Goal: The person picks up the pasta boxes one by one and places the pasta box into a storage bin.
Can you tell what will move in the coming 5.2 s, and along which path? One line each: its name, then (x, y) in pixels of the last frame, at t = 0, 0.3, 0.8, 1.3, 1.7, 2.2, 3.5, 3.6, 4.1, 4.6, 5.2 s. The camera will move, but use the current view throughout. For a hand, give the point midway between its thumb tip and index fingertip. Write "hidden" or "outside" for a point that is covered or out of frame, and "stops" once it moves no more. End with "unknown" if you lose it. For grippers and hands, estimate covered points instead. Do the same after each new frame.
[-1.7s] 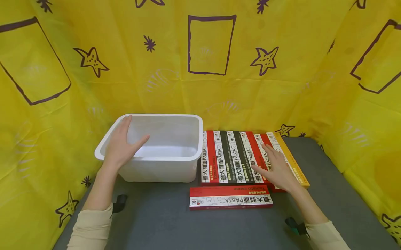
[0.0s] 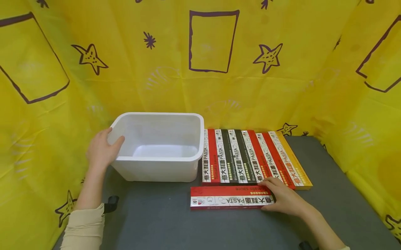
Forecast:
red pasta box: (232, 197) (232, 196) (233, 195) (231, 192) (224, 179) (204, 140) (181, 148) (175, 150) (149, 156) stops
right hand: (257, 199) (258, 200) (260, 196) (259, 187) (260, 171) (237, 139) (193, 134) (192, 136) (202, 138) (227, 148) (266, 160)

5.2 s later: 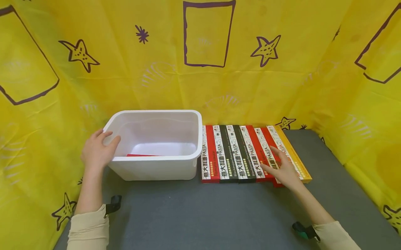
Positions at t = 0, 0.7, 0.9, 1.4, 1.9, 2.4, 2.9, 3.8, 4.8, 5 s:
yellow pasta box: (289, 152) (289, 152) (289, 152) (288, 152) (290, 151) (290, 151) (293, 147) (299, 143) (257, 127) (244, 127)
right hand: (265, 156) (296, 165) (299, 168) (298, 169) (304, 171) (304, 173) (308, 164) (317, 153) (290, 134) (280, 130)

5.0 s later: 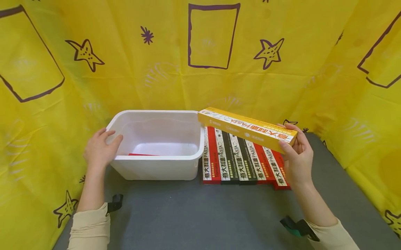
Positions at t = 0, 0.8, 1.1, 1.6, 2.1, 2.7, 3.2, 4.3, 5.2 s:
yellow pasta box: (247, 128) (192, 135) (184, 137) (180, 137) (179, 138) (162, 149) stops
right hand: (282, 133) (216, 128) (203, 127) (201, 126) (196, 126) (197, 133) (222, 141) (277, 170) (278, 179)

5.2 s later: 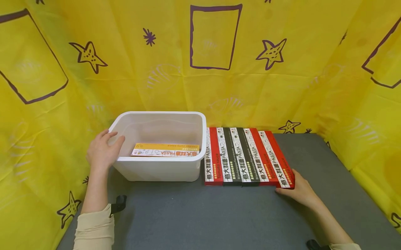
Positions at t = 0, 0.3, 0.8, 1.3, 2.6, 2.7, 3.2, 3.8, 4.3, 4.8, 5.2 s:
red pasta box: (277, 158) (277, 158) (280, 155) (282, 153) (255, 132) (250, 132) (224, 136) (202, 141) (190, 142) (177, 145) (162, 154)
right hand: (281, 180) (282, 180) (289, 173) (293, 167) (284, 146) (281, 145) (258, 142) (232, 135) (220, 130) (211, 136) (212, 141)

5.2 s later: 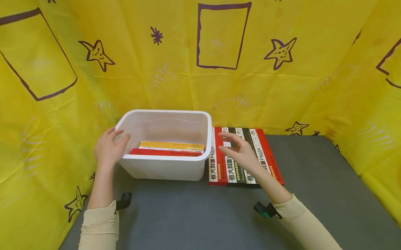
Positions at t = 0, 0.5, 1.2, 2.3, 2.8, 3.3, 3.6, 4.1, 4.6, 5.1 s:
red pasta box: (265, 156) (265, 156) (265, 156) (265, 156) (265, 156) (265, 156) (266, 154) (265, 155) (270, 154) (274, 150)
right hand: (217, 142) (229, 149) (254, 160) (270, 173) (267, 176) (269, 176) (271, 176) (269, 177) (277, 174) (285, 161)

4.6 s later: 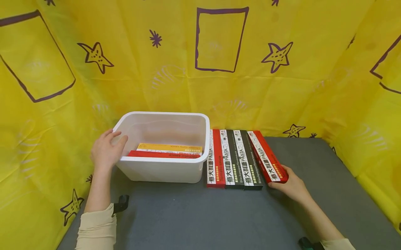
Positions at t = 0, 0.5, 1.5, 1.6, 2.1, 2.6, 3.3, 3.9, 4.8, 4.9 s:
red pasta box: (267, 156) (271, 151) (269, 143) (266, 140) (242, 131) (215, 138) (195, 141) (185, 137) (176, 138) (176, 139)
right hand: (274, 175) (282, 163) (295, 149) (294, 147) (278, 137) (246, 134) (212, 136) (208, 132) (200, 136) (199, 137)

